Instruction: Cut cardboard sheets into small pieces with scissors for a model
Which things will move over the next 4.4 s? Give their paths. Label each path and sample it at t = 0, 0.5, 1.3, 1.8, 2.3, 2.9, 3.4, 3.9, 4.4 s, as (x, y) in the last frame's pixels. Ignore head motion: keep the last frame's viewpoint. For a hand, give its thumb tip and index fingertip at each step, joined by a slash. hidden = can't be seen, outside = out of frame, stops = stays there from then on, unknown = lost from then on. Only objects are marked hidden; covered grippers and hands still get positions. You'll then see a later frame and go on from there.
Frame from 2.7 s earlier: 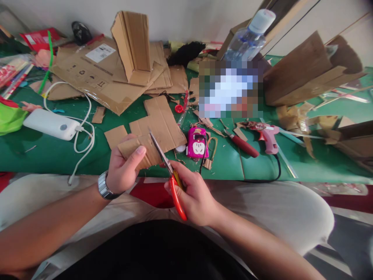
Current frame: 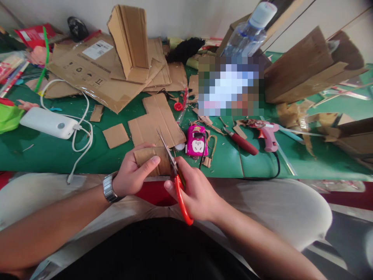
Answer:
scissors with red and yellow handles: (175, 171) (178, 166) (191, 171) (190, 170) (195, 166) (191, 166) (193, 163) (194, 164) (200, 158)
stack of small cardboard pieces: (153, 160) (154, 162) (147, 156) (148, 156) (148, 154) (146, 153) (147, 152) stops
left hand: (161, 156)/(158, 155) (162, 158)/(160, 156) (159, 162)/(160, 163) (157, 160)/(153, 161) (157, 157)/(151, 159) (157, 156)/(152, 156) (156, 154)/(154, 153) stops
right hand: (159, 182)/(176, 179) (163, 175)/(175, 175) (181, 184)/(178, 162) (182, 184)/(179, 164) (183, 178)/(183, 159) (182, 178)/(178, 159) (185, 173)/(183, 156) (194, 171)/(184, 156) (187, 166)/(188, 153)

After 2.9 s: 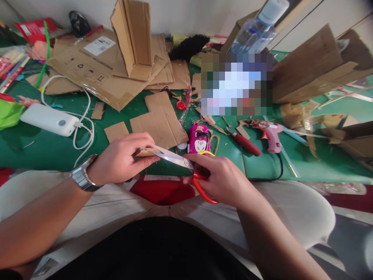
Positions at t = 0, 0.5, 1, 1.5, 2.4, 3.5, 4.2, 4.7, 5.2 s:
scissors with red and yellow handles: (193, 166) (196, 163) (196, 164) (203, 158) (188, 164) (229, 150) (204, 157) (187, 164) (193, 162)
stack of small cardboard pieces: (149, 152) (149, 151) (150, 150) (152, 150) (165, 168) (196, 152) (178, 168) (166, 178) (162, 160)
left hand: (159, 155)/(154, 156) (158, 153)/(156, 153) (158, 152)/(153, 153) (158, 153)/(155, 152) (174, 175)/(169, 172) (182, 267)/(200, 237) (168, 186)/(175, 151) (167, 224)/(177, 159) (167, 172)/(167, 143)
right hand: (184, 178)/(180, 159) (188, 173)/(185, 156) (196, 171)/(186, 156) (189, 166)/(191, 153) (172, 179)/(179, 171) (205, 148)/(208, 145) (186, 160)/(189, 159) (175, 167)/(175, 169) (174, 167)/(175, 163)

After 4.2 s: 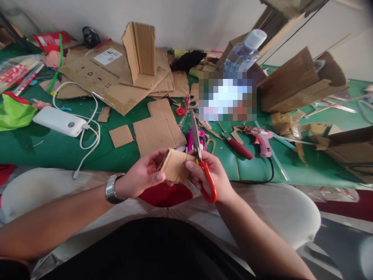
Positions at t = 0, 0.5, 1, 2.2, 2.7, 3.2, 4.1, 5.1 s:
scissors with red and yellow handles: (199, 158) (183, 164) (188, 162) (174, 170) (164, 175) (167, 174) (167, 176) (172, 171)
stack of small cardboard pieces: (177, 166) (165, 176) (162, 160) (142, 142) (130, 138) (127, 137) (127, 136) (140, 148)
left hand: (168, 181)/(174, 152) (166, 216)/(175, 158) (166, 172)/(167, 144) (151, 139)/(151, 143) (141, 136)/(140, 134) (142, 139)/(137, 134) (138, 136)/(132, 135) (149, 148)/(149, 153)
right hand: (184, 159)/(186, 160) (174, 166)/(174, 168) (173, 166)/(174, 163) (159, 182)/(164, 173) (157, 190)/(156, 166) (163, 190)/(157, 164) (164, 188)/(159, 167) (169, 185)/(163, 164)

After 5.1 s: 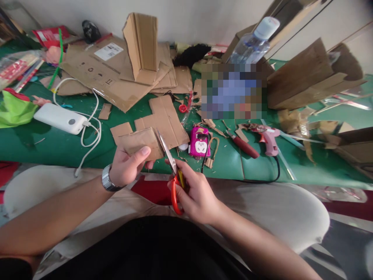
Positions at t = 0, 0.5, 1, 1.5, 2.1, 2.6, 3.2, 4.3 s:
scissors with red and yellow handles: (175, 170) (174, 168) (174, 165) (163, 145) (158, 137) stops
stack of small cardboard pieces: (142, 145) (138, 141) (134, 132) (125, 125) (145, 136) (155, 150) (163, 162) (169, 170)
left hand: (151, 146)/(152, 151) (150, 140)/(149, 148) (145, 131)/(142, 131) (135, 120)/(135, 126) (152, 134)/(152, 139) (163, 147)/(164, 144) (170, 159)/(173, 155) (168, 178)/(181, 157)
right hand: (172, 184)/(166, 163) (172, 182)/(168, 158) (172, 176)/(169, 157) (166, 152)/(164, 143) (223, 117)/(220, 113) (224, 120)/(218, 119) (163, 186)/(165, 143) (169, 181)/(162, 152)

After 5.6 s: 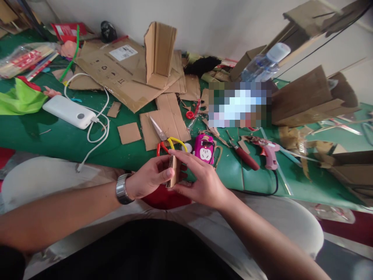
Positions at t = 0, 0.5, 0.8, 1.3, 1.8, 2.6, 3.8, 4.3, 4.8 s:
small cardboard square: (129, 133) (129, 133) (129, 133) (129, 133) (129, 133) (129, 133) (165, 168) (173, 167) (171, 167)
left hand: (176, 171)/(183, 167) (180, 173)/(180, 163) (175, 165)/(176, 157) (174, 169)/(177, 165) (169, 177)/(176, 168) (169, 181)/(178, 169) (162, 174)/(182, 156) (171, 178)/(179, 151) (177, 171)/(180, 159)
right hand: (168, 186)/(168, 152) (176, 176)/(166, 153) (185, 172)/(186, 153) (182, 177)/(186, 170) (180, 180)/(188, 175) (182, 177)/(191, 174) (184, 172)/(190, 168) (183, 164)/(188, 150) (173, 185)/(172, 152)

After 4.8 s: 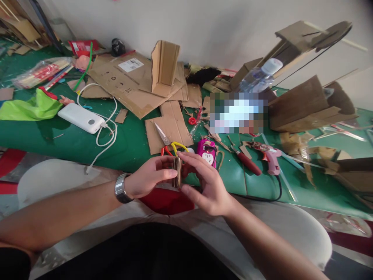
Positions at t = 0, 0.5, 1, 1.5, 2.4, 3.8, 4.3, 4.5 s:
stack of small cardboard pieces: (178, 172) (186, 175) (185, 176) (184, 177) (175, 184) (178, 182) (175, 175) (172, 172)
small cardboard square: (175, 170) (178, 166) (183, 175) (183, 177) hidden hidden hidden hidden
left hand: (180, 173)/(183, 163) (179, 186)/(183, 154) (179, 192)/(184, 143) (174, 190)/(184, 146) (187, 210)/(192, 165) (183, 191)/(181, 186) (184, 183)/(190, 177) (182, 175)/(188, 174)
right hand: (177, 187)/(176, 156) (176, 195)/(181, 155) (177, 195)/(182, 155) (180, 186)/(181, 159) (176, 189)/(170, 168) (178, 182)/(180, 177) (183, 184)/(185, 170) (176, 188)/(179, 164)

